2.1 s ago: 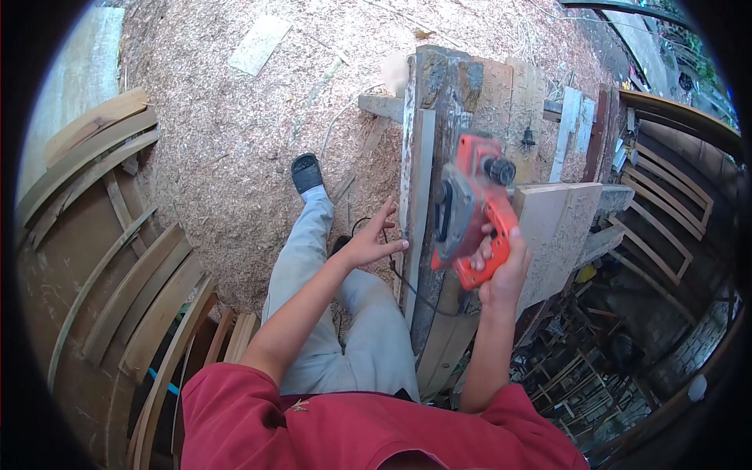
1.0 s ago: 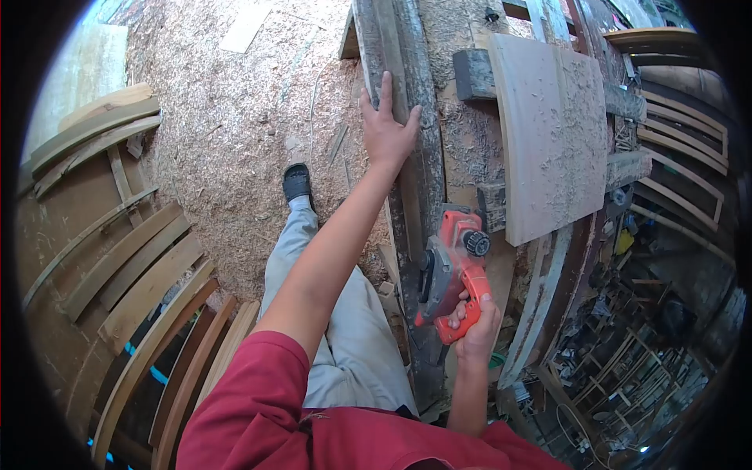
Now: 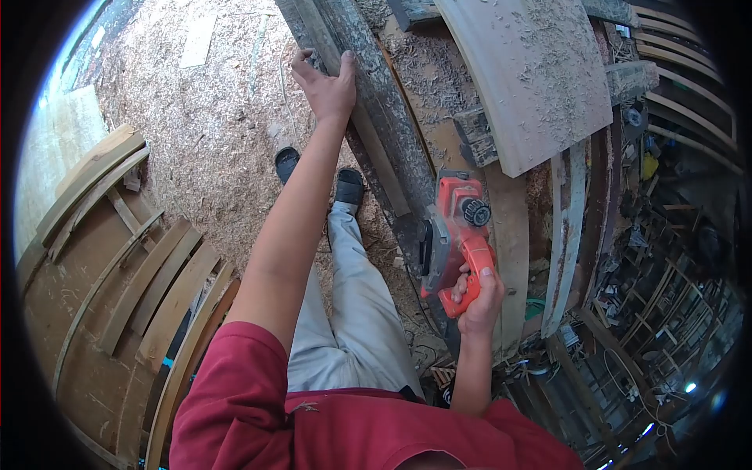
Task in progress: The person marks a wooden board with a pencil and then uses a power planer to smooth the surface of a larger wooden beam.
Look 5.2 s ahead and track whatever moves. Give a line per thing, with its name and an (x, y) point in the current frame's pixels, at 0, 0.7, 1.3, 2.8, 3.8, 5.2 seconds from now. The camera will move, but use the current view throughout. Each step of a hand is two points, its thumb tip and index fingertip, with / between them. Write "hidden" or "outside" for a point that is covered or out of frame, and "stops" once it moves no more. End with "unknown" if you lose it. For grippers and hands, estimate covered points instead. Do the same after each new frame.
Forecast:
orange electric hand planer: (458, 241) (432, 246) (431, 259) (413, 242) (355, 98) outside
long narrow wooden strip: (351, 96) (334, 89) (344, 106) (336, 68) stops
left hand: (349, 53)/(309, 49) (319, 61)/(300, 43) (309, 51)/(292, 36) (341, 98)/(303, 86) (232, 47)/(257, 47) (176, 19)/(198, 21)
right hand: (486, 267)/(465, 266) (463, 273)/(444, 273) (455, 295)/(442, 295) (430, 272)/(424, 275) (375, 121)/(372, 141) outside

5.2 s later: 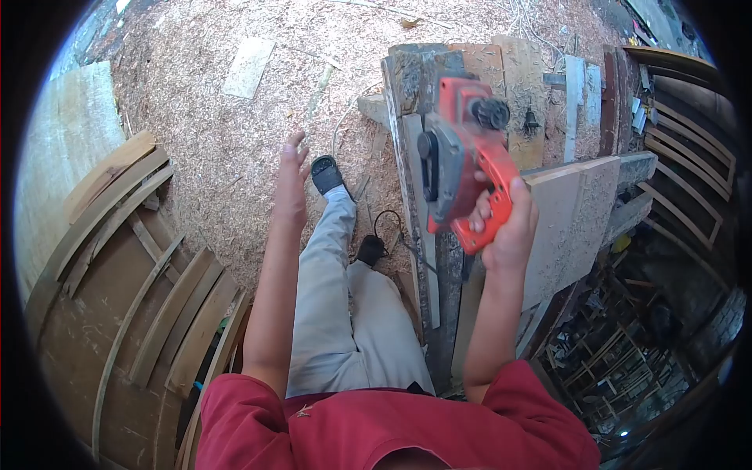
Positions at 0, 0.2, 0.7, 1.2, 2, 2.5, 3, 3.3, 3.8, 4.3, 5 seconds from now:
orange electric hand planer: (466, 159) (481, 238) (470, 342) (465, 346) (469, 344) (467, 346) (468, 352) (468, 354) (464, 355) (459, 353) (455, 352)
long narrow wooden strip: (422, 217) (422, 217) (422, 217) (404, 229) (422, 231) (420, 234) (427, 253) (425, 252) (417, 253) (415, 241) (413, 242)
left hand: (287, 144)/(302, 134) (364, 187)/(356, 173) (442, 263)/(402, 238) (424, 270)/(414, 261) (442, 266)/(427, 258) (439, 267)/(418, 251) (455, 288)/(438, 278) (452, 289)/(436, 280) (436, 289)/(427, 278) (441, 289)/(427, 278) (435, 286)/(423, 273)
right hand: (516, 177)/(482, 173) (518, 256)/(492, 250) (483, 353)/(471, 354) (477, 357)/(465, 355) (481, 355)/(469, 355) (478, 356)/(467, 355) (479, 363)/(468, 362) (478, 364)/(467, 363) (473, 365)/(463, 364) (467, 365)/(459, 365) (463, 367)/(455, 366)

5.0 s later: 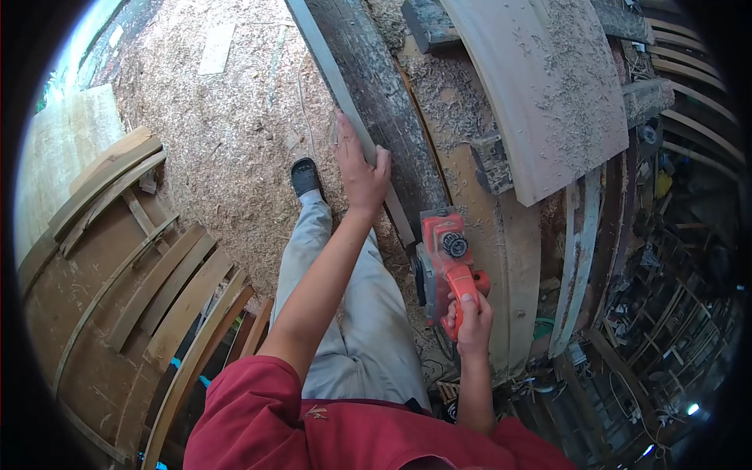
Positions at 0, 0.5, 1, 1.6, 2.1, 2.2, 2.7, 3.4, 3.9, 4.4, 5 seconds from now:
orange electric hand planer: (447, 268) (441, 283) (430, 278) (423, 265) (417, 244) (415, 238) (397, 193) (431, 183) (450, 257) (458, 263) (468, 265)
long narrow wooden strip: (351, 114) (363, 134) (361, 132) (365, 127) (365, 127) (365, 127) (365, 127) (365, 127) (377, 135) stops
left hand: (379, 148)/(341, 115) (376, 140)/(344, 110) (365, 138)/(342, 109) (366, 139)/(342, 109) (358, 116)/(332, 76) (346, 105)/(333, 70) (296, 85)/(327, 69) (342, 107)/(301, 75) (368, 95)/(332, 54) (367, 80)/(346, 53) (373, 83)/(334, 57)
right hand: (464, 292)/(453, 296) (458, 318)/(448, 322) (447, 311)/(442, 311) (437, 300)/(434, 299) (432, 282)/(429, 286) (431, 276)/(428, 281) (418, 227)/(412, 234) (472, 207)/(445, 205) (476, 280)/(457, 280) (480, 292)/(460, 291) (490, 289)/(470, 287)

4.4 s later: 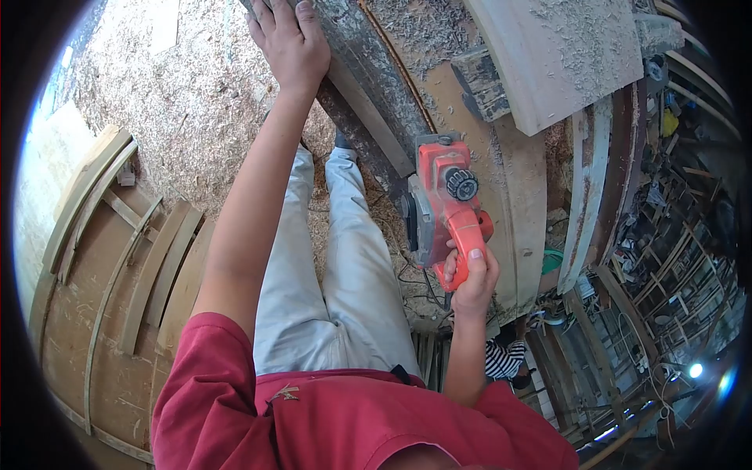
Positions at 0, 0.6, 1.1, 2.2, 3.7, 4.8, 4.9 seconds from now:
orange electric hand planer: (447, 209) (460, 211) (455, 208) (446, 200) (382, 170) (305, 54) (292, 38)
long narrow wooden strip: (335, 70) (335, 71) (327, 64) (292, 20) (278, 27) outside outside
left hand: (301, 5)/outside (310, 7)/outside (284, 16)/outside (307, 8)/(272, 17) (274, 16)/(249, 5) outside unknown
right hand: (475, 246)/(452, 243) (489, 240)/(465, 237) (486, 237)/(461, 235) (479, 234)/(455, 231) (416, 203)/(407, 222) (311, 70)/(321, 105) (291, 48)/(303, 84)

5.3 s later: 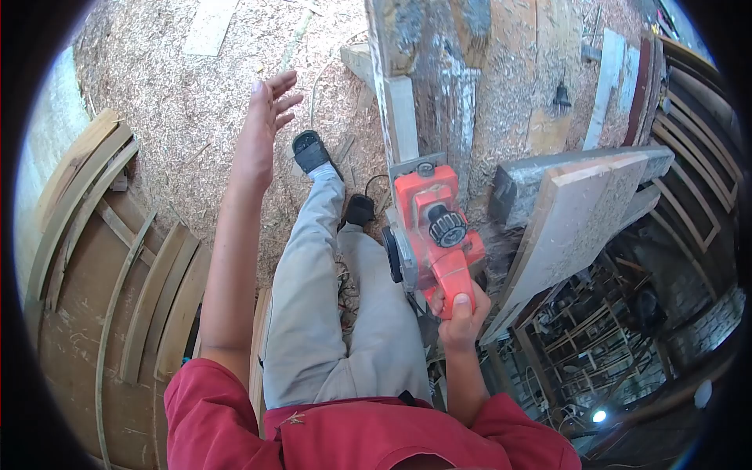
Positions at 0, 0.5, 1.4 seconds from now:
orange electric hand planer: (432, 231) (422, 167) (470, 73)
left hand: (256, 80)/(292, 75) (259, 137)/(297, 131) (277, 159)/(287, 147)
right hand: (460, 291)/(439, 294) (479, 222)/(445, 230) (605, 136)/(520, 98)

